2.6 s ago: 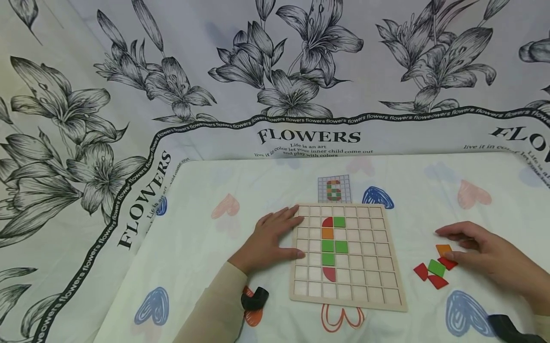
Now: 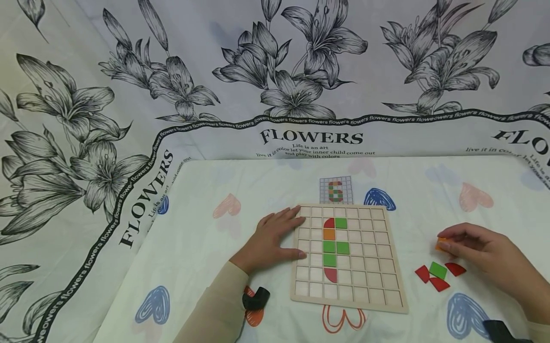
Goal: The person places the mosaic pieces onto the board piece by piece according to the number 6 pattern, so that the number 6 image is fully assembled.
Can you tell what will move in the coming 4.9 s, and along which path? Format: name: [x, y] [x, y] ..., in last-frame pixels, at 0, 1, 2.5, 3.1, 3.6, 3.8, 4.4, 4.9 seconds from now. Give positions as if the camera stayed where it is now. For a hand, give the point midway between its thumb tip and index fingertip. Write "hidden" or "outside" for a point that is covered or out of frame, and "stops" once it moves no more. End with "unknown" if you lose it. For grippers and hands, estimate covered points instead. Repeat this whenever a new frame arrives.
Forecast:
orange square tile: [442, 244] [418, 253] [349, 270] [345, 276] stops
right hand: [438, 243] [415, 253] [344, 270] [341, 276] [341, 275] [341, 275] [343, 267] [357, 253]

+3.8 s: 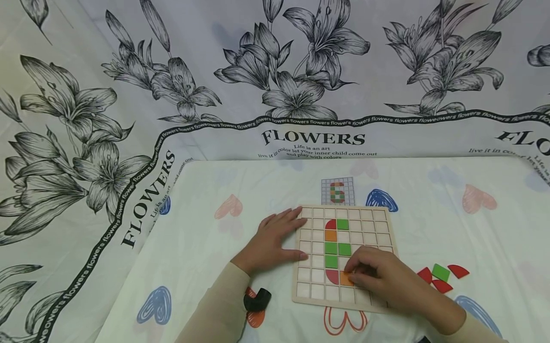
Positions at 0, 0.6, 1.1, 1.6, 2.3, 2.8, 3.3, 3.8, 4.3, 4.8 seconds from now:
red quarter-circle tile: [425, 274] [425, 274] [425, 274] [425, 274] [425, 274] [425, 274] [425, 274] [424, 273] [422, 263] [425, 257]
right hand: [342, 277] [344, 268] [359, 254] [380, 240] [404, 234] [410, 246] [415, 264] [412, 268] [414, 266] [423, 257]

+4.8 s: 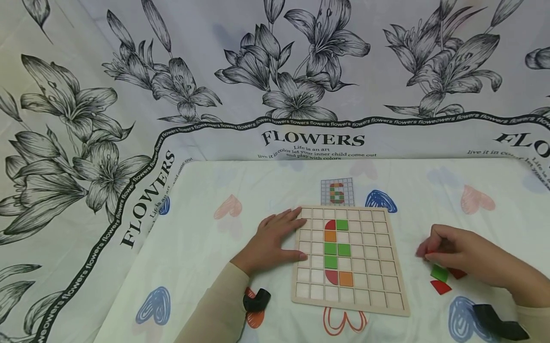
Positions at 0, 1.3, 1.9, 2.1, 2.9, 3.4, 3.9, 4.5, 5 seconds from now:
red quarter-circle tile: [425, 257] [418, 235] [395, 239] [390, 238] [373, 218] [361, 214] [356, 224] stops
right hand: [423, 258] [415, 237] [392, 238] [387, 239] [367, 218] [355, 213] [350, 223] [349, 223] [353, 213]

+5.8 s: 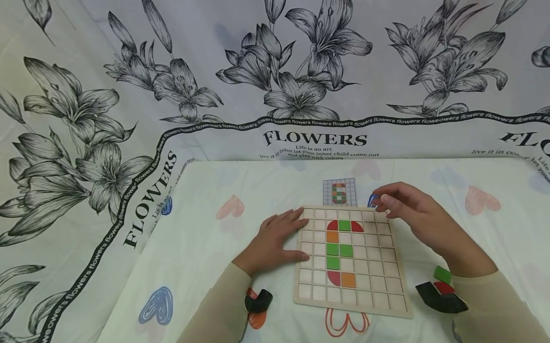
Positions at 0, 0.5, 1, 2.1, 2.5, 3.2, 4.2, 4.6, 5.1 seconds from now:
red quarter-circle tile: hidden [461, 274] [461, 274] [461, 274] [461, 274] [462, 268] [455, 259] [448, 257] [429, 251]
right hand: [374, 199] [390, 204] [406, 217] [442, 259] [450, 267] [455, 272] [451, 259] [442, 258] [424, 250]

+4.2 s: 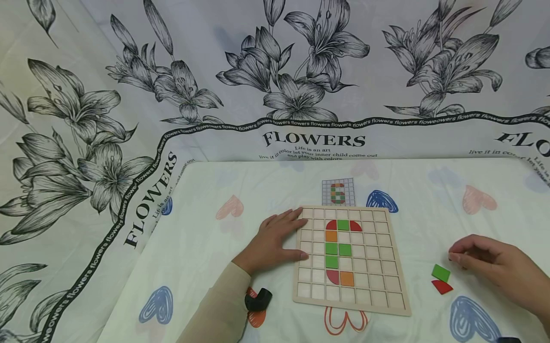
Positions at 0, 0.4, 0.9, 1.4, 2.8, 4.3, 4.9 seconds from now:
red quarter-circle tile: [452, 257] [445, 256] [426, 249] [404, 240] [363, 249] stops
right hand: [448, 258] [439, 257] [421, 249] [400, 240] [356, 249] [358, 244] [406, 218]

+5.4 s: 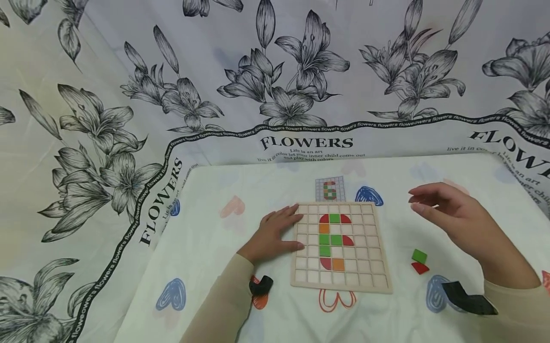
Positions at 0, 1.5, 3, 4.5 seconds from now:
green square tile: [419, 256] [419, 256] [416, 246] [395, 248]
right hand: [408, 203] [414, 250] [412, 247] [391, 246]

